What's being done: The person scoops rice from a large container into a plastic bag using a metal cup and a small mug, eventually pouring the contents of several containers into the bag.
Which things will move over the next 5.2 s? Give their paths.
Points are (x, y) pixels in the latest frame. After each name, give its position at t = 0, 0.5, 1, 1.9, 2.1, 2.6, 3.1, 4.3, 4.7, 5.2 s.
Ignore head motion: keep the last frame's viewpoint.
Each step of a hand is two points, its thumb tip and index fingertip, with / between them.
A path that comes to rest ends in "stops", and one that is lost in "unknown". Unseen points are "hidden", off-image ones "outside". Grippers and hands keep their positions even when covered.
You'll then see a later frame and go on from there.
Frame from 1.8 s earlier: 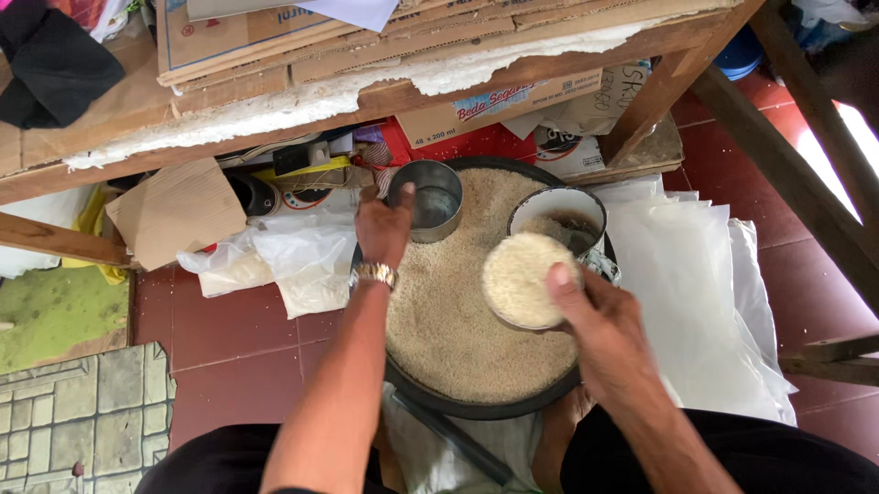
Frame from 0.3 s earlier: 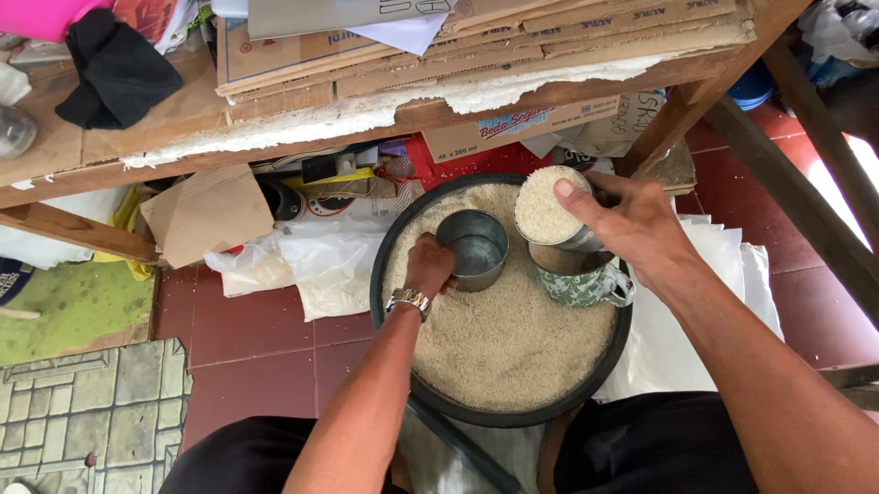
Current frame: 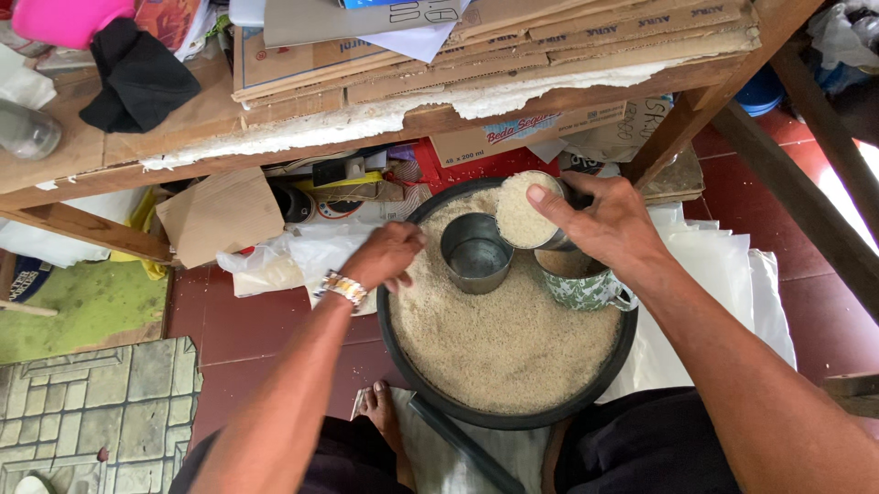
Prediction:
narrow dark metal cup: (536, 210) (541, 197) (539, 191) (523, 186) (513, 186) (532, 178) (515, 177) (524, 159) (526, 152) (532, 148)
left hand: (424, 240)/(425, 242) (373, 261)/(379, 265) (356, 249)/(358, 247) (343, 236)/(341, 238) (341, 255)/(337, 255) (352, 249)/(349, 249) (357, 257)/(353, 258) (345, 260)/(342, 261) (346, 259)/(343, 260) (346, 252)/(345, 266)
right hand: (533, 190)/(558, 177) (546, 181)/(575, 169) (544, 172)/(564, 173) (510, 176)/(546, 143) (503, 178)/(535, 149) (510, 173)/(552, 134) (501, 175)/(539, 136) (499, 181)/(540, 134) (497, 183)/(538, 137) (495, 176)/(543, 127)

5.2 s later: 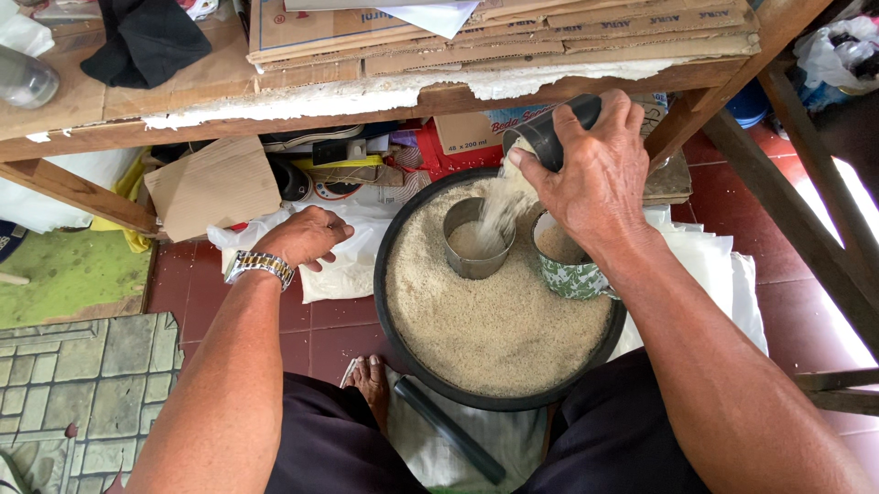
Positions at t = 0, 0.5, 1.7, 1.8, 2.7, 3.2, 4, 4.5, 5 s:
left hand: (352, 228)/(349, 243) (354, 228)/(351, 243) (361, 227)/(356, 242) (361, 227)/(354, 243) (365, 226)/(362, 237) (367, 225)/(361, 238) (370, 225)/(365, 241) stops

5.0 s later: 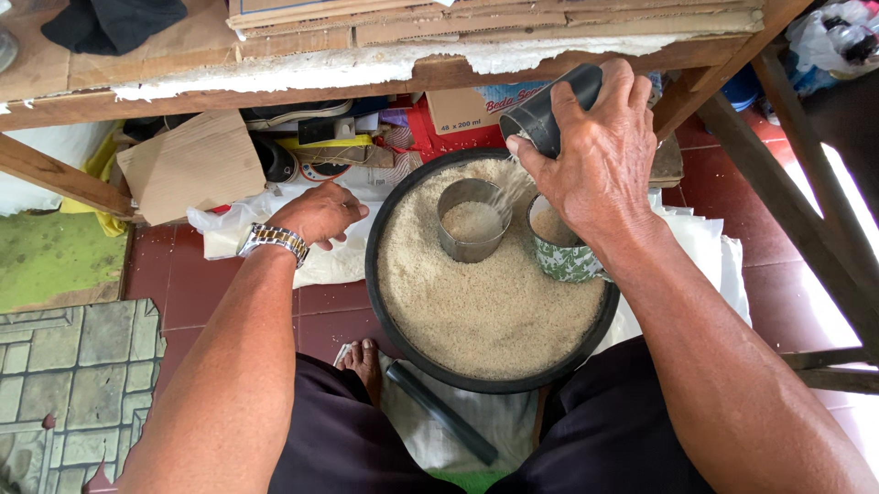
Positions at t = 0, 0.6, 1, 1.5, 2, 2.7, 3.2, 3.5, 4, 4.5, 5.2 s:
narrow dark metal cup: (548, 113) (532, 113) (515, 121) (530, 125) (518, 123) (534, 109) (526, 110) (514, 115) (516, 111) (505, 112) (500, 111)
left hand: (367, 210)/(360, 225) (373, 209)/(364, 219) (376, 211)/(367, 224) (366, 217)/(353, 233) (400, 212)/(385, 229) (357, 190)/(357, 198) (353, 206)/(351, 218) (342, 207)/(342, 216) (325, 209)/(326, 217) (327, 212)/(327, 221) (349, 206)/(347, 218)
right hand: (510, 145)/(563, 94) (493, 153)/(544, 96) (476, 165)/(526, 104) (497, 168)/(539, 106) (484, 164)/(529, 101) (495, 155)/(546, 95) (491, 154)/(542, 99) (484, 164)/(528, 100) (485, 162)/(530, 101) (479, 166)/(516, 94) (481, 167)/(515, 81)

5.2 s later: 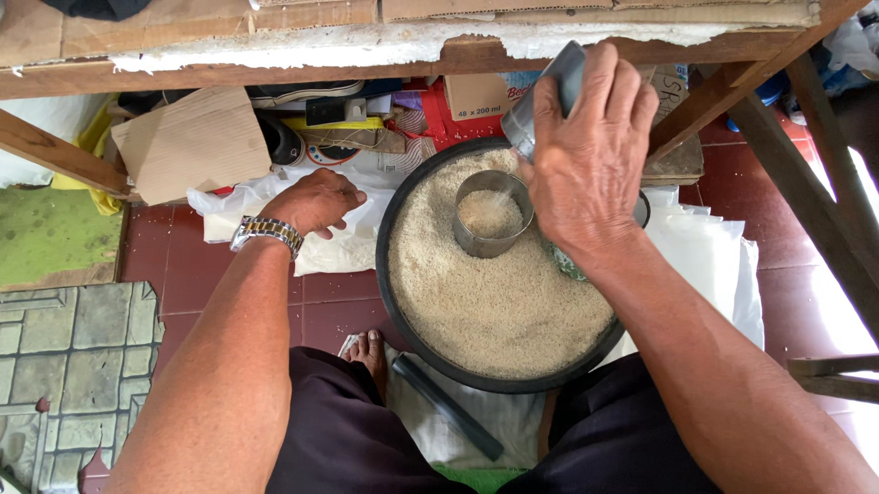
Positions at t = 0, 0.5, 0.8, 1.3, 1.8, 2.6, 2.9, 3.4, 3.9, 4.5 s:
narrow dark metal cup: (543, 100) (486, 192) (458, 254) (430, 288) stops
green and white enamel mug: (574, 258) (574, 258) (574, 258) (597, 232) (599, 232) (642, 241) (594, 251) (577, 257) (578, 267) (585, 269)
left hand: (363, 195)/(360, 207) (464, 225)/(476, 188) (442, 228)/(466, 221) (406, 280)/(404, 294) (397, 242)/(390, 243) (502, 330)/(474, 300) (504, 315)/(468, 274) (517, 307)/(488, 269) (555, 318)/(555, 283) (465, 223)/(454, 224)
right hand: (510, 159)/(557, 67) (468, 194)/(504, 159) (448, 232)/(470, 220) (630, 222)/(643, 221) (619, 223)/(623, 234) (614, 301)/(615, 295) (569, 306)/(573, 309) (559, 303)/(567, 313) (580, 296)/(588, 303) (581, 291)/(593, 303)

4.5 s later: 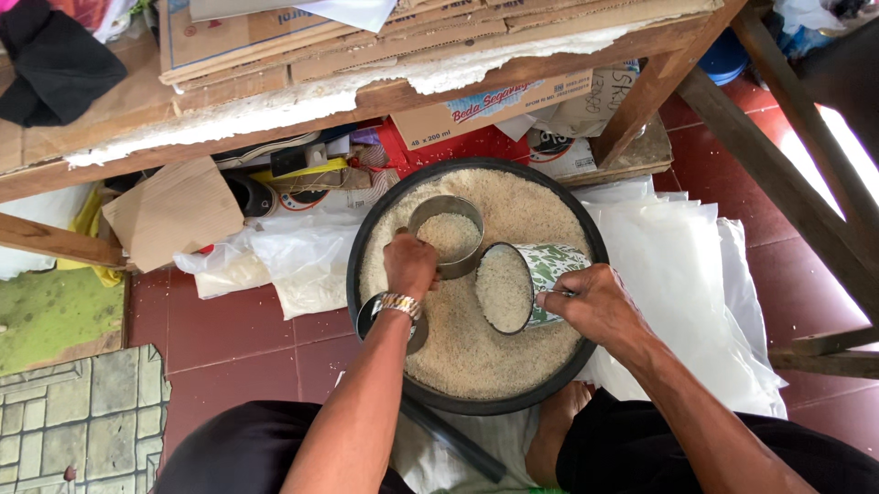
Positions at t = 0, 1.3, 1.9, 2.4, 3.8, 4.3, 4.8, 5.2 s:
narrow dark metal cup: (390, 324) (437, 312) (458, 304) (462, 302) (449, 314) stops
green and white enamel mug: (530, 285) (543, 280) (527, 261) (527, 253) (526, 236) (503, 241) (520, 239) (503, 253)
left hand: (428, 250)/(421, 251) (418, 312)/(426, 307) (441, 317)/(437, 305) (442, 307)/(440, 302) (293, 282)/(298, 291) (342, 284)/(311, 304) (327, 294)/(306, 306) (350, 278)/(331, 296)
right hand: (542, 304)/(556, 315) (567, 292)/(577, 307) (552, 278)/(575, 298) (544, 267)/(574, 298) (537, 265)/(553, 287) (524, 282)/(574, 295) (534, 282)/(575, 303) (521, 296)/(567, 317)

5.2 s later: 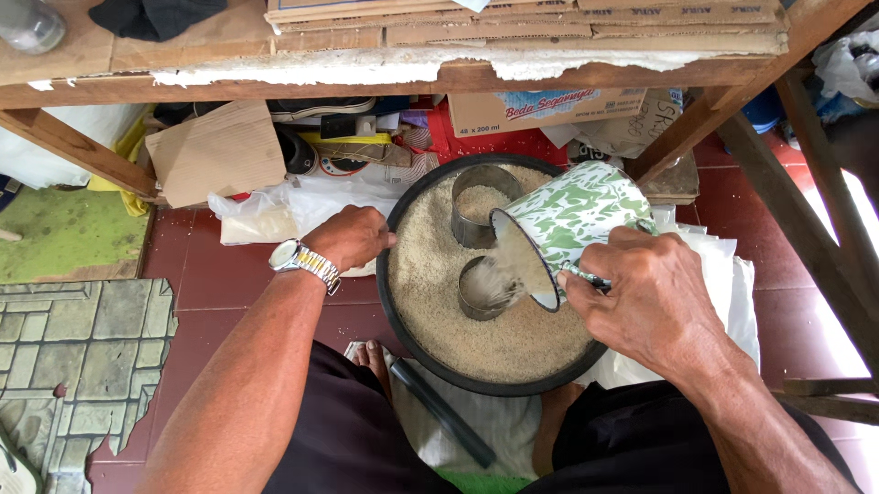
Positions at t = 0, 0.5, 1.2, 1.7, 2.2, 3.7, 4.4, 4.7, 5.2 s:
green and white enamel mug: (571, 226) (586, 218) (572, 220) (563, 215) (572, 214) (559, 215) (549, 221) (573, 217) (593, 218)
left hand: (394, 240)/(373, 254) (387, 242)/(360, 256) (358, 239)/(334, 254) (359, 245)/(336, 260) (356, 248)/(333, 264) (353, 250)/(332, 267) (353, 249)/(336, 265) (354, 249)/(335, 267) (356, 251)/(345, 264)
right hand: (572, 273)/(615, 297) (581, 270)/(611, 285) (569, 270)/(602, 294) (560, 268)/(589, 290) (567, 262)/(593, 289) (552, 275)/(578, 295) (548, 283)/(573, 306) (557, 278)/(585, 295) (591, 252)/(605, 268)

